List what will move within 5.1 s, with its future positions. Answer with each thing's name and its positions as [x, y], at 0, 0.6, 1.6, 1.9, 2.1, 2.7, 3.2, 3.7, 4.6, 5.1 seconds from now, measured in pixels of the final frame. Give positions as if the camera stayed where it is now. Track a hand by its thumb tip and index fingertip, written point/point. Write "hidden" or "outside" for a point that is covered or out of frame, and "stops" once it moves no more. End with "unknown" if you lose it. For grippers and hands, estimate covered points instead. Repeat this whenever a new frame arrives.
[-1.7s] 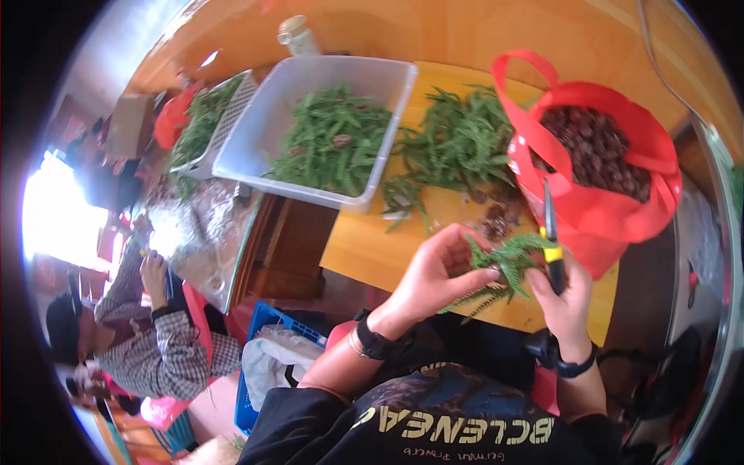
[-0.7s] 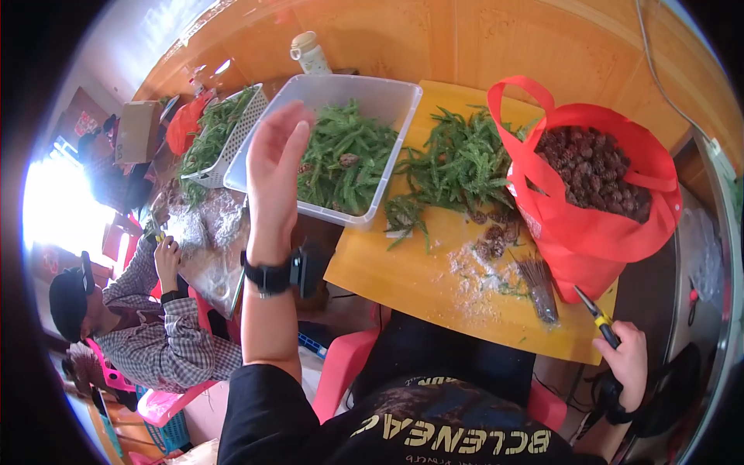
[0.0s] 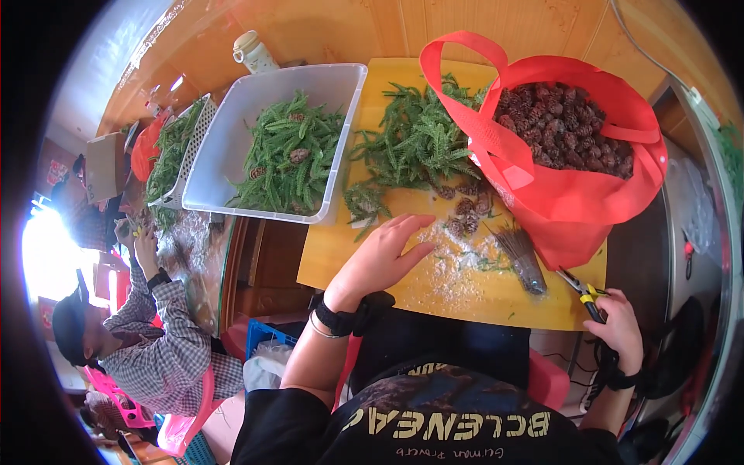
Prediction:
small brown pine cone: [457, 226] [457, 226] hidden hidden hidden hidden [451, 229] [448, 247] [455, 249] [455, 252]
thin brown wire: hidden hidden hidden hidden hidden hidden [513, 249] [498, 259] [492, 265] [488, 265]
left hand: [431, 246]/[431, 220] [403, 223]/[393, 193] [479, 231]/[481, 229] [474, 232]/[472, 230] [474, 233]/[470, 231] [455, 239]/[456, 219] [457, 241]/[460, 218] [456, 264]/[454, 236] [458, 266]/[460, 232] [454, 266]/[461, 235]
right hand: [588, 324]/[602, 312] [582, 329]/[592, 313] [560, 298]/[569, 281] [531, 277]/[535, 260] [506, 257]/[510, 245] [522, 252]/[523, 247] [521, 259]/[524, 246] [508, 262]/[505, 254] [501, 270]/[490, 258] [497, 266]/[483, 259]

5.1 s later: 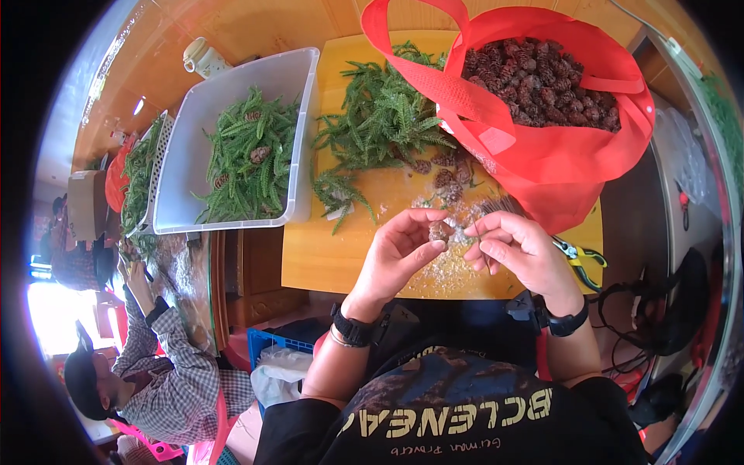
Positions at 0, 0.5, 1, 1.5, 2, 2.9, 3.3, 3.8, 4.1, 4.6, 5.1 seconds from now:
small brown pine cone: [439, 231] [436, 240] [441, 245] [442, 251] [445, 245] [444, 258] [436, 258] [422, 244] [418, 240] stops
thin brown wire: [477, 241] [474, 247] [475, 245] [459, 252] [461, 253] [463, 266] [463, 268] [454, 246] [450, 251] stops
left hand: [440, 246]/[443, 212] [435, 257]/[435, 221] [441, 258]/[440, 226] [443, 271]/[442, 235] [443, 257]/[447, 230] [458, 282]/[459, 256] [457, 269]/[455, 260] [441, 248]/[440, 244] [436, 243]/[434, 239] [436, 242]/[430, 238] [424, 230]/[435, 231]
right hand: [486, 241]/[471, 234] [475, 245]/[469, 235] [478, 256]/[479, 247] [469, 263]/[465, 247] [468, 267]/[464, 246] [468, 263]/[466, 257] [466, 262]/[467, 257] [467, 264]/[461, 256] [465, 267]/[459, 260] [469, 269]/[460, 266] [469, 269]/[458, 270]

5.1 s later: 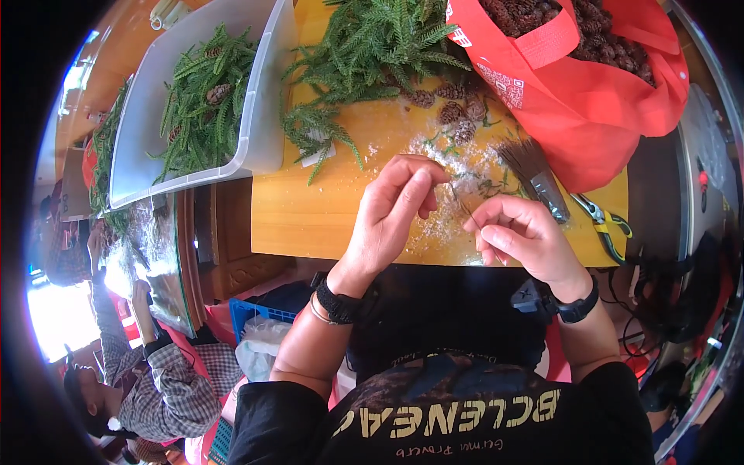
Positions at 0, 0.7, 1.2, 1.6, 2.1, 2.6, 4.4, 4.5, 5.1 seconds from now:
thin brown wire: [462, 206] [469, 203] [465, 204] [470, 226] [474, 233] [477, 243] [474, 247] [474, 247] [477, 261]
left hand: [427, 176]/[442, 178] [439, 202]/[449, 183] [445, 195]/[458, 181] [444, 197]/[455, 195] [441, 199]/[452, 197] [445, 205]/[457, 203] [459, 221]/[462, 214] [461, 220]/[466, 212] [464, 234]/[469, 230]
right hand: [485, 230]/[472, 230] [487, 223]/[478, 221] [482, 223]/[477, 216] [486, 221]/[469, 207] [478, 235]/[467, 232] [471, 249]/[462, 246] [475, 242]/[475, 241] [475, 242]/[475, 242] [474, 251]/[472, 251]

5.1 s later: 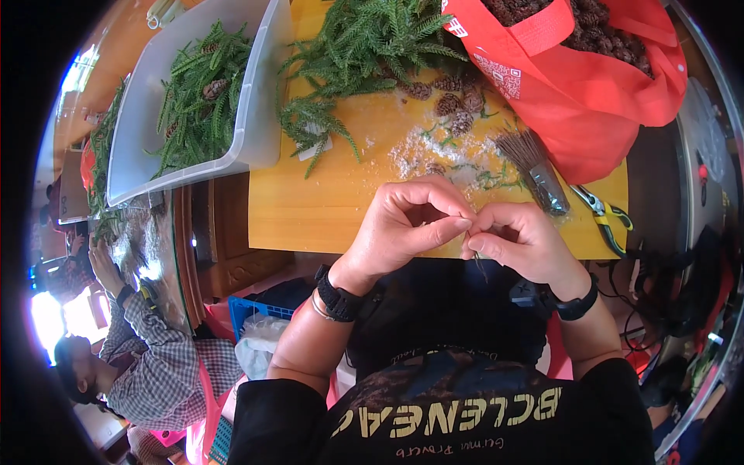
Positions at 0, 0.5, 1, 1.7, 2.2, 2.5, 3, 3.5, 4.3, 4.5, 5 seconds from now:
thin brown wire: [475, 252] [472, 250] [471, 235] [463, 243] [464, 245] [469, 243] [469, 233] [469, 234] [466, 212] [478, 240] [479, 239]
left hand: [462, 225]/[467, 221] [461, 220]/[458, 216] [454, 206]/[457, 203] [448, 199]/[456, 195] [454, 204]/[464, 202] [449, 202]/[462, 201] [451, 202]/[454, 200] [446, 192]/[448, 192] [432, 176]/[424, 176] [450, 196]/[439, 191] [457, 206]/[448, 196]
right hand: [472, 243]/[470, 243] [467, 242]/[469, 243] [470, 241]/[467, 235] [472, 249]/[472, 236] [477, 236]/[477, 226] [483, 236]/[485, 230] [484, 236]/[488, 231] [484, 241]/[489, 234] [481, 239]/[492, 238] [488, 213]/[491, 210] [476, 224]/[471, 228]

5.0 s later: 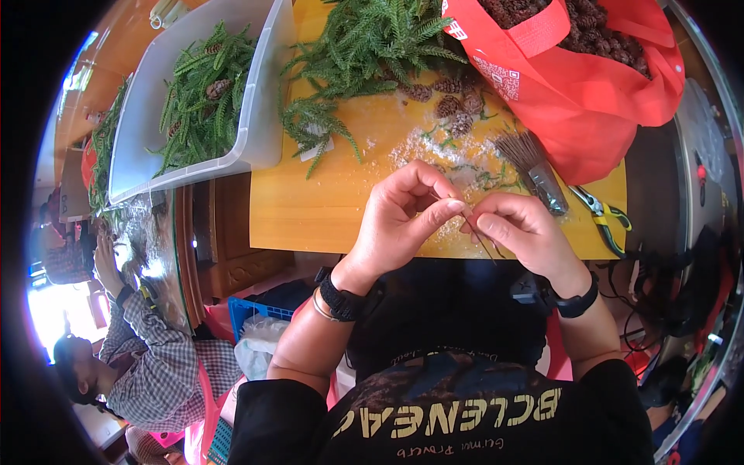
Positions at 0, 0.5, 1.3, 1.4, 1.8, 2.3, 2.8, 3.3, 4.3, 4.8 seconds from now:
small brown pine cone: hidden [433, 181] [442, 183] [448, 185] [461, 206] [462, 209] [467, 209] [462, 212] [457, 222] [463, 214]
thin brown wire: [480, 238] [486, 229] [478, 180] [477, 191] [474, 206] [479, 210] [492, 209] [483, 207] [476, 218] [479, 213]
left hand: [458, 205]/[449, 196] [430, 172]/[425, 163] [444, 196]/[441, 170] [451, 202]/[450, 168] [472, 234]/[464, 183] [470, 237]/[467, 192] [464, 221]/[471, 188] [448, 202]/[468, 192] [452, 207]/[458, 207] [459, 208]/[465, 202]
right hand: [477, 223]/[472, 228] [482, 215]/[479, 213] [492, 199]/[483, 190] [490, 201]/[484, 192] [484, 211]/[488, 204] [486, 210]/[491, 204] [484, 211]/[496, 200] [485, 213]/[495, 202] [487, 218]/[496, 212] [490, 212]/[499, 208]

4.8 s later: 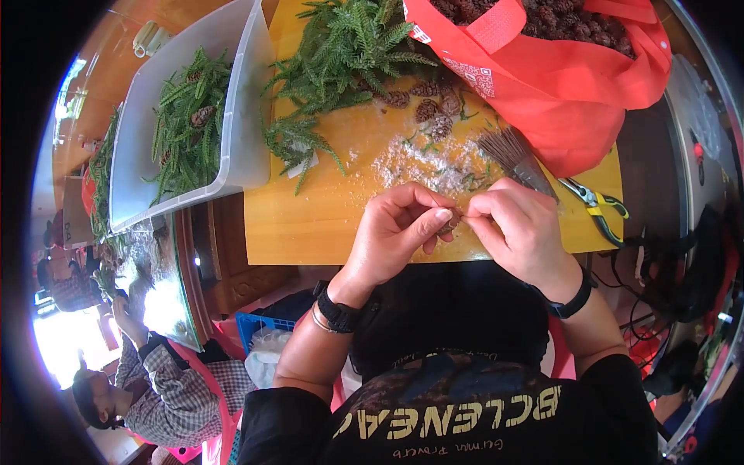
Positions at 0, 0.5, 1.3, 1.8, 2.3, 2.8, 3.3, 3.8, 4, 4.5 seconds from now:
small brown pine cone: [448, 219] [444, 250] [445, 224] [455, 236] [459, 243] [459, 243] [458, 234] [457, 226] [452, 224] [459, 232]
thin brown wire: [464, 216] [467, 219] [472, 222] [477, 238] [483, 231] [487, 231] [479, 220] [476, 218] stops
left hand: [443, 212]/[449, 206] [450, 235]/[451, 235] [443, 223]/[446, 217] [443, 225]/[452, 219] [452, 243]/[460, 230] [452, 240]/[460, 234] [455, 237]/[459, 223] [458, 235]/[461, 217] [460, 236]/[460, 213] [459, 235]/[462, 223]
right hand: [476, 214]/[483, 210] [465, 250]/[438, 220] [478, 233]/[470, 190] [471, 259]/[461, 206] [473, 259]/[471, 229] [472, 254]/[474, 233] [468, 240]/[484, 231] [474, 229]/[492, 226] [472, 226]/[486, 220] [474, 233]/[485, 225]

